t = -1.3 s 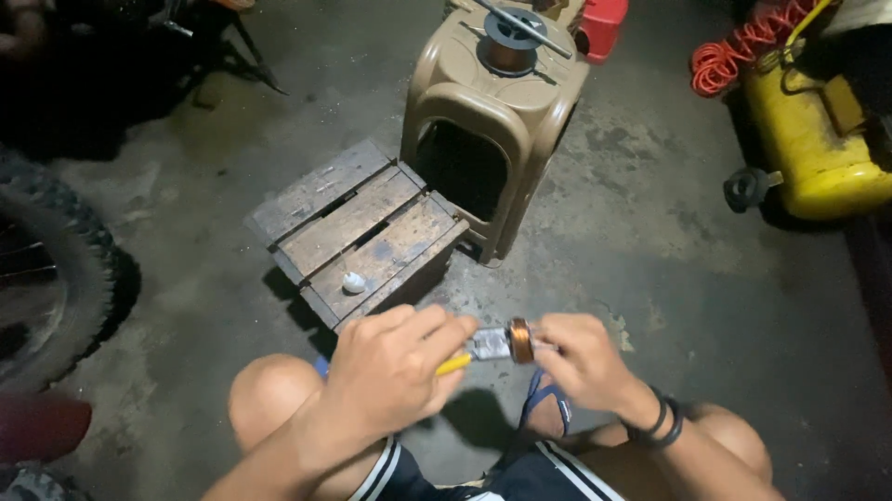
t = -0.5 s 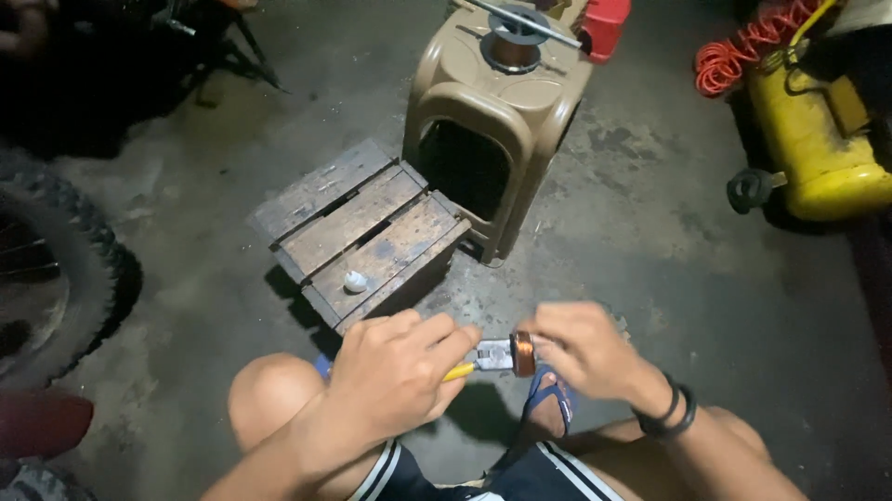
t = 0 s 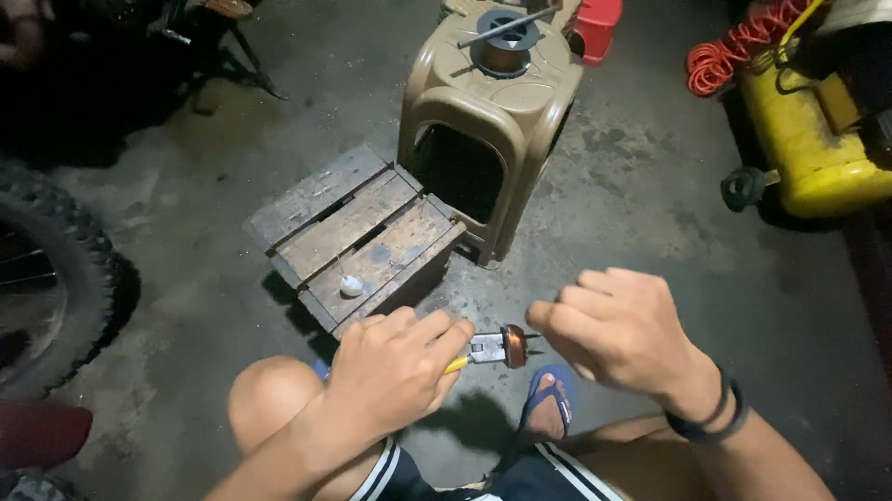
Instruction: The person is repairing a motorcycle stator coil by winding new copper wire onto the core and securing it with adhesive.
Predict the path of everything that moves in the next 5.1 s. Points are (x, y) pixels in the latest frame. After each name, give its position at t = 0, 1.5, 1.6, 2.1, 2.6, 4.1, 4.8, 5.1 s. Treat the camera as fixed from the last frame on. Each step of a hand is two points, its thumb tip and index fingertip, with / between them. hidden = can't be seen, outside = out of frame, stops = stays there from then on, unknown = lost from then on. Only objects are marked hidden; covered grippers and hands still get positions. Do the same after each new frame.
yellow-handled pliers: (468, 354) (474, 370) (474, 368) (475, 366) (475, 367) (430, 274) (453, 321) (458, 333)
copper-wound stator coil: (514, 347) (523, 366) (523, 363) (524, 360) (524, 362) (475, 255) (497, 311) (504, 324)
small white glue bottle with long nozzle: (351, 287) (351, 287) (351, 287) (351, 287) (351, 287) hidden (653, 352) (660, 364)
left hand: (458, 354)/(459, 329) (460, 369)/(467, 345) (458, 369)/(468, 344) (457, 353)/(466, 340) (468, 363)/(468, 342) (434, 299)/(432, 278) (443, 337)/(435, 316) (449, 347)/(443, 326)
right hand: (542, 315)/(545, 320) (526, 318)/(519, 326) (524, 319)/(518, 326) (528, 310)/(517, 316) (553, 295)/(535, 260) (415, 330)/(422, 323) (648, 369)/(649, 338) (665, 382)/(663, 352)

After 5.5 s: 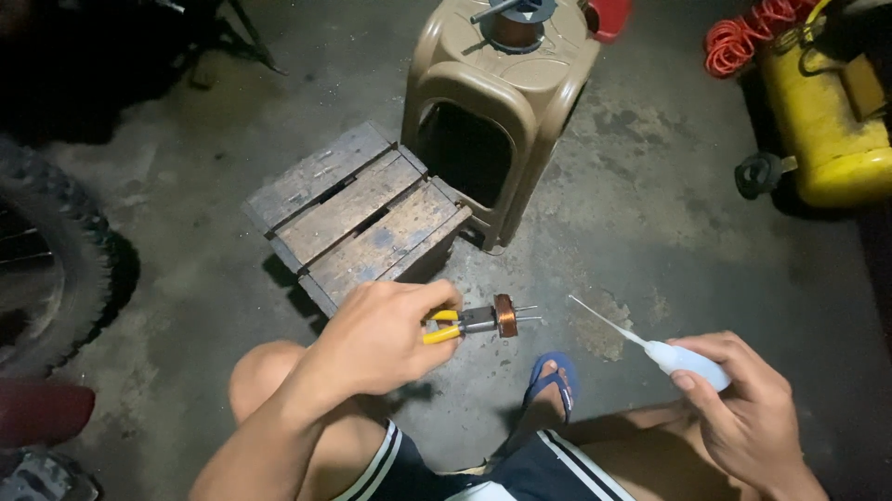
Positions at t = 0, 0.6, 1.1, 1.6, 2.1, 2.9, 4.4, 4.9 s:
yellow-handled pliers: (457, 324) (446, 328) (454, 333) (464, 342) (471, 349) stops
copper-wound stator coil: (505, 316) (497, 321) (504, 326) (510, 336) (516, 341) stops
small white glue bottle with long nozzle: (686, 366) (625, 362) (690, 408) (688, 382) (683, 390) (679, 391) stops
left hand: (450, 337)/(447, 320) (449, 347)/(448, 330) (454, 352)/(452, 327) (451, 355)/(440, 334) (456, 364)/(446, 341) stops
right hand: (674, 373)/(670, 347) (621, 371)/(613, 352) (680, 421)/(674, 388) (680, 390)/(670, 365) (665, 395)/(667, 374) (662, 397)/(661, 374) stops

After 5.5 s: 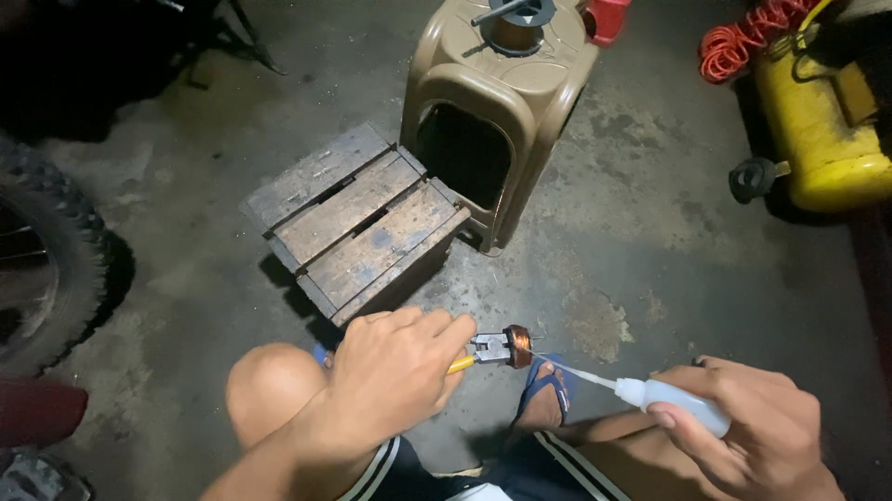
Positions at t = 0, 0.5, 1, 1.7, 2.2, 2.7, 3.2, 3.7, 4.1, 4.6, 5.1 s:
small white glue bottle with long nozzle: (675, 404) (678, 415) (680, 415) (674, 407) (676, 414) (678, 414) stops
right hand: (656, 405)/(663, 379) (660, 417)/(662, 390) (661, 417)/(661, 388) (656, 406)/(657, 383) (658, 414)/(660, 391) (659, 414)/(662, 389) stops

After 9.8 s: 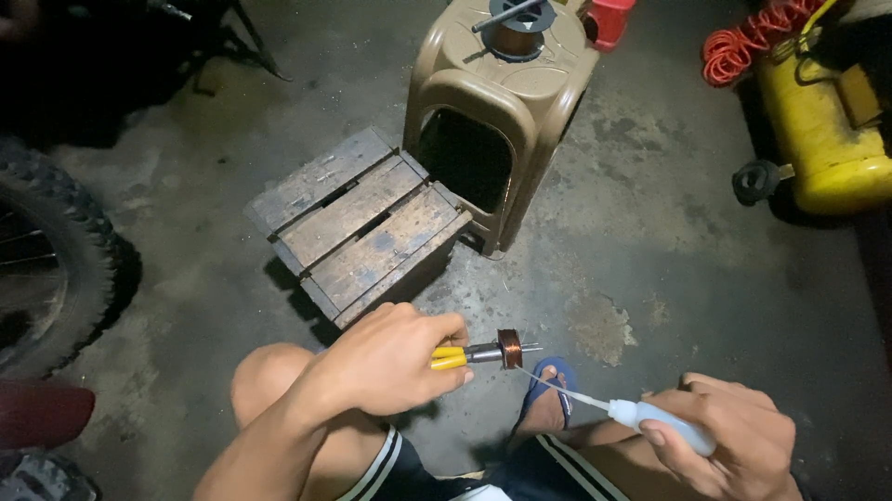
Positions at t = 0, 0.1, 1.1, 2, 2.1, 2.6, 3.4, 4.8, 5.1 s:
right hand: (646, 420)/(646, 402) (647, 420)/(647, 404) (650, 418)/(654, 405) (646, 417)/(648, 399) (641, 416)/(643, 403) (643, 420)/(644, 405) (630, 411)/(634, 396) (632, 410)/(637, 397) (662, 405)/(663, 391)

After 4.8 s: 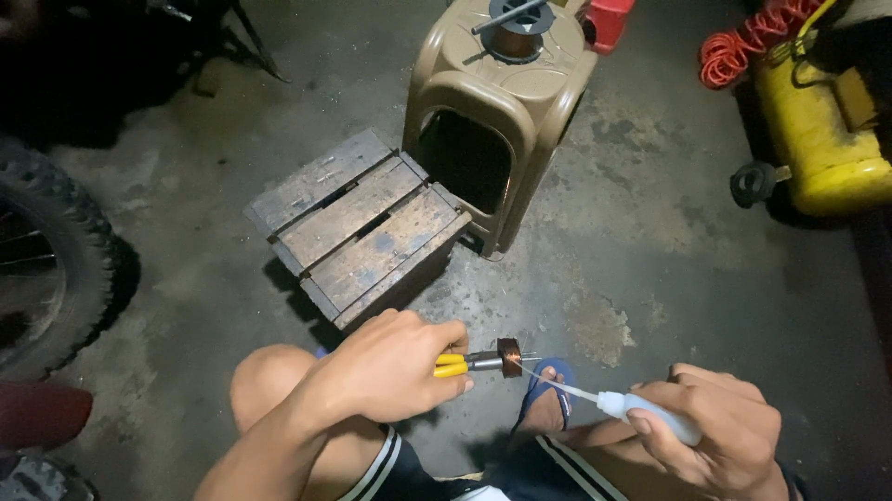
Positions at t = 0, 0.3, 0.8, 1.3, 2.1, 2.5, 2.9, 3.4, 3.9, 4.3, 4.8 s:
yellow-handled pliers: (464, 363) (460, 353) (462, 344) (456, 347) (460, 332) stops
copper-wound stator coil: (510, 358) (506, 343) (504, 330) (499, 332) (500, 320) (501, 321) stops
small white glue bottle with long nozzle: (651, 416) (670, 410) (666, 412) (655, 408) (662, 387) (641, 387) (638, 386) (638, 389) (645, 390) (643, 389) (647, 396)
left hand: (467, 383)/(451, 364) (472, 373)/(447, 359) (470, 361)/(436, 367) (465, 361)/(425, 363) (465, 347)/(446, 363) (467, 347)/(446, 364) (468, 350)/(446, 367) stops
right hand: (631, 408)/(637, 395) (661, 403)/(662, 390) (653, 405)/(654, 392) (647, 402)/(644, 385) (659, 377)/(651, 368) (633, 379)/(631, 366) (630, 379)/(629, 364) (627, 382)/(631, 368) (638, 382)/(636, 368) stops

